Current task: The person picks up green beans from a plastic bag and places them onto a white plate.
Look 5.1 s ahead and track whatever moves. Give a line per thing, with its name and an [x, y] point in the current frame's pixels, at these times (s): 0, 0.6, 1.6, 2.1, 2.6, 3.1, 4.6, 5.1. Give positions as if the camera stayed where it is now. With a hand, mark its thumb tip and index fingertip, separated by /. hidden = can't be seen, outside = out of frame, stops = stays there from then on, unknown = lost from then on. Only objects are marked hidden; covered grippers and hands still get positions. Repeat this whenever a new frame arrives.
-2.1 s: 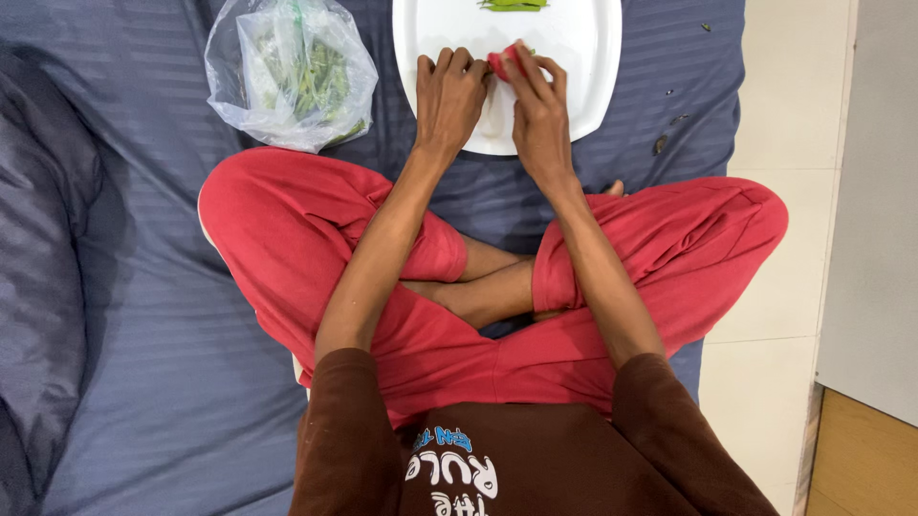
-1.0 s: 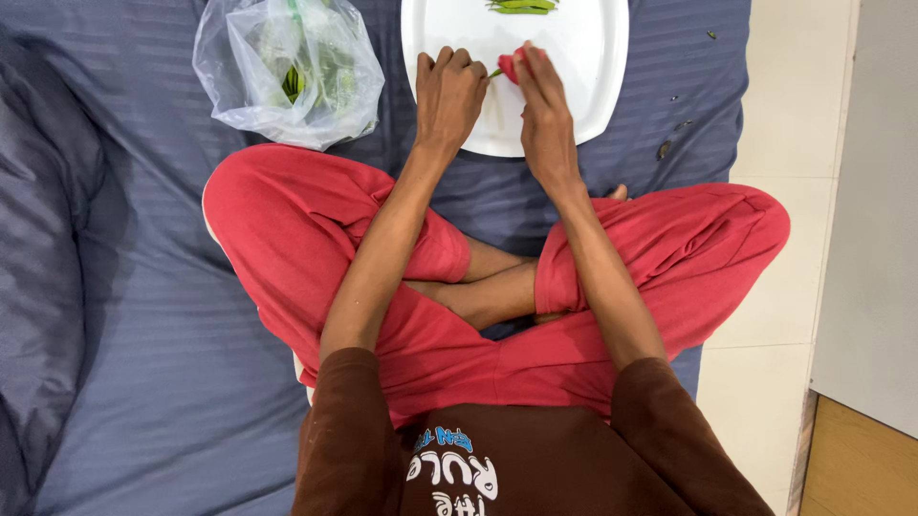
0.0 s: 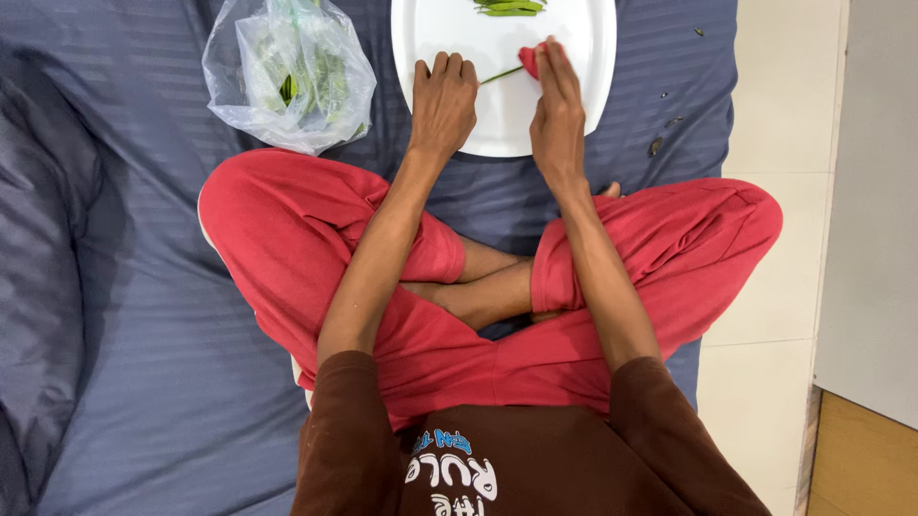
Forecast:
red cloth: [531, 60] [511, 69] [491, 78] [540, 61] [487, 81] [536, 57] stops
green bean: [499, 76] [491, 79] [497, 77] [500, 77] [516, 68] [499, 70] [487, 68] [490, 69]
left hand: [455, 89]/[462, 90] [459, 90]/[463, 85] [459, 86]/[462, 82] [450, 87]/[460, 88] [463, 81]/[462, 81] [454, 88]/[461, 84] [475, 84]/[492, 63] [487, 78]/[464, 58]
right hand: [552, 100]/[543, 48] [540, 102]/[519, 56] [519, 108]/[496, 69] [559, 94]/[554, 46] [508, 114]/[483, 74] [559, 92]/[550, 42] [559, 99]/[555, 55] [555, 94]/[546, 48]

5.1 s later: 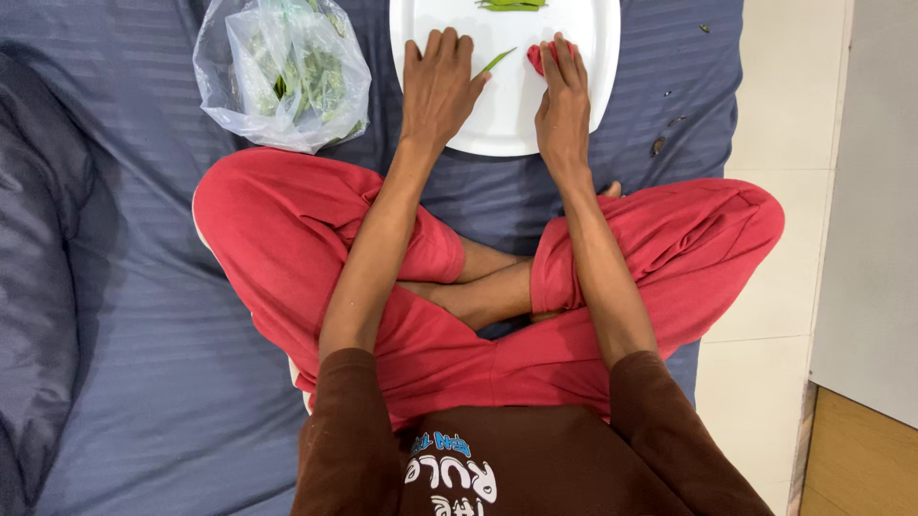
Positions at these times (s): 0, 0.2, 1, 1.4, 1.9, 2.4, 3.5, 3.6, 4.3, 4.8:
red cloth: [541, 56] [520, 60] [543, 60] [496, 68] [517, 58] [503, 68] [494, 67] [494, 70] [544, 57] [541, 54]
green bean: [491, 64] [487, 70] [494, 73] [481, 78] [493, 72] [488, 80] [520, 60] [523, 58] hidden hidden
left hand: [488, 74]/[464, 54] [473, 86]/[466, 78] [475, 85]/[464, 82] [462, 80]/[461, 83] [472, 81]/[463, 83] [476, 87]/[466, 72] [475, 77]/[466, 71] [475, 73]/[468, 70] outside [277, 49]/[278, 49]
right hand: [558, 91]/[548, 43] [540, 89]/[528, 46] [560, 86]/[550, 44] [522, 104]/[501, 61] [541, 91]/[523, 49] [529, 101]/[511, 61] [521, 101]/[501, 63] [515, 103]/[490, 69] [559, 88]/[551, 46] [544, 86]/[543, 45]

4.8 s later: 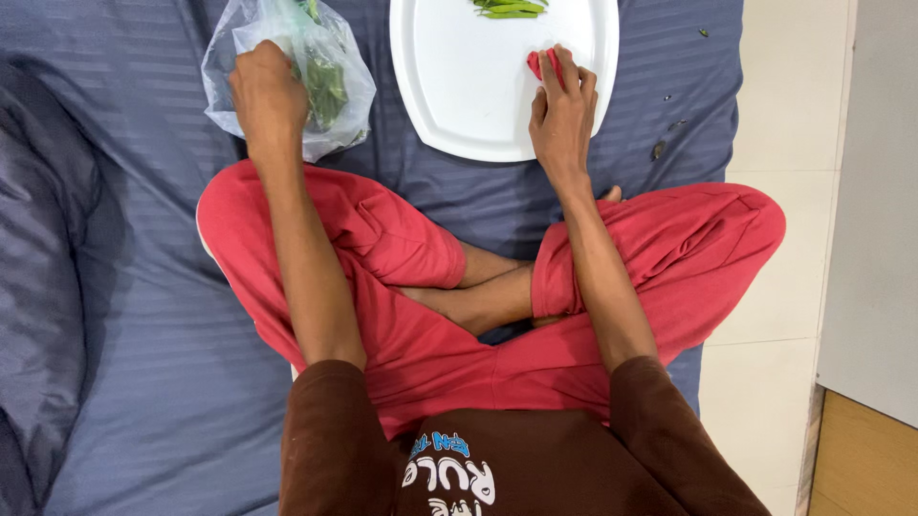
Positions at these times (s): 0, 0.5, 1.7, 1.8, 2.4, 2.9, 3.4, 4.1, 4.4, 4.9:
red cloth: [541, 63] [541, 64] [541, 64] [540, 64] [541, 64] [541, 63] [489, 79] [520, 65] [494, 76] [544, 61]
green bean: hidden hidden hidden hidden [373, 21] [495, 78] [521, 66] [495, 77] [500, 75] [508, 72]
left hand: [280, 61]/[280, 62] [281, 69]/[287, 66] [299, 72]/[303, 68] [283, 60]/[284, 60] [360, 37]/[361, 19] [471, 94]/[468, 76] [473, 83]/[468, 87] [474, 87]/[469, 83] [473, 87]/[468, 88] [471, 87]/[468, 94]
right hand: [545, 94]/[543, 54] [542, 96]/[545, 55] [541, 97]/[545, 55] [539, 94]/[543, 54] [542, 99]/[544, 56] [555, 97]/[548, 52] [513, 110]/[490, 70] [544, 100]/[531, 54] [517, 105]/[496, 72] [564, 96]/[559, 51]

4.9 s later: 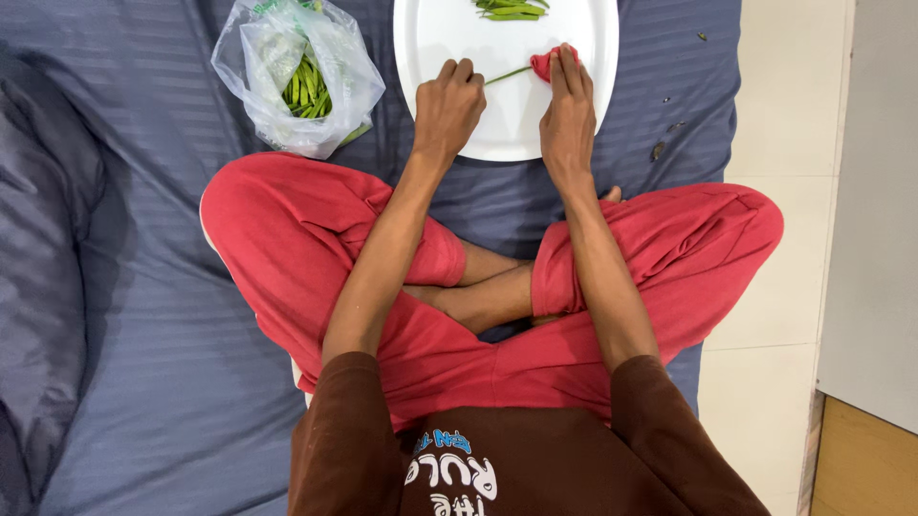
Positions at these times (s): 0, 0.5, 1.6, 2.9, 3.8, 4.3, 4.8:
red cloth: [545, 63] [501, 77] [498, 78] [545, 66] [534, 68] [498, 91] [547, 67]
left hand: [473, 88]/[470, 95] [474, 89]/[467, 96] [479, 87]/[473, 91] [492, 90]/[477, 68] [459, 90]/[463, 92] stops
right hand: [564, 97]/[560, 53] [521, 111]/[502, 74] [515, 111]/[498, 74] [557, 104]/[557, 56] [554, 102]/[545, 61] [511, 117]/[491, 79] [562, 95]/[557, 53]

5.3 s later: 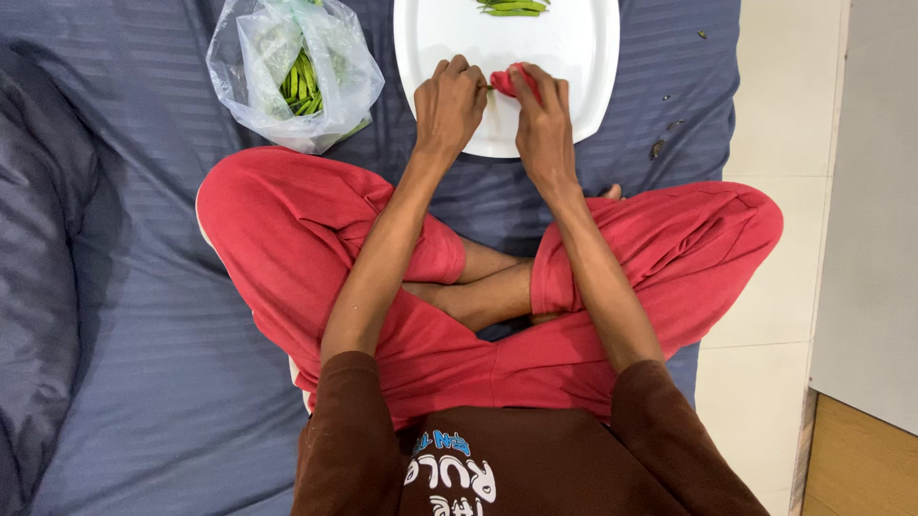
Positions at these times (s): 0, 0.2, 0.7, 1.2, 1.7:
red cloth: [508, 82] [501, 85] [548, 72] [497, 86] [551, 70]
green bean: [489, 87] [495, 86] [510, 82] stops
right hand: [528, 104]/[514, 69] [518, 110]/[505, 77] [561, 99]/[555, 61] [518, 118]/[503, 80] [565, 102]/[556, 61]

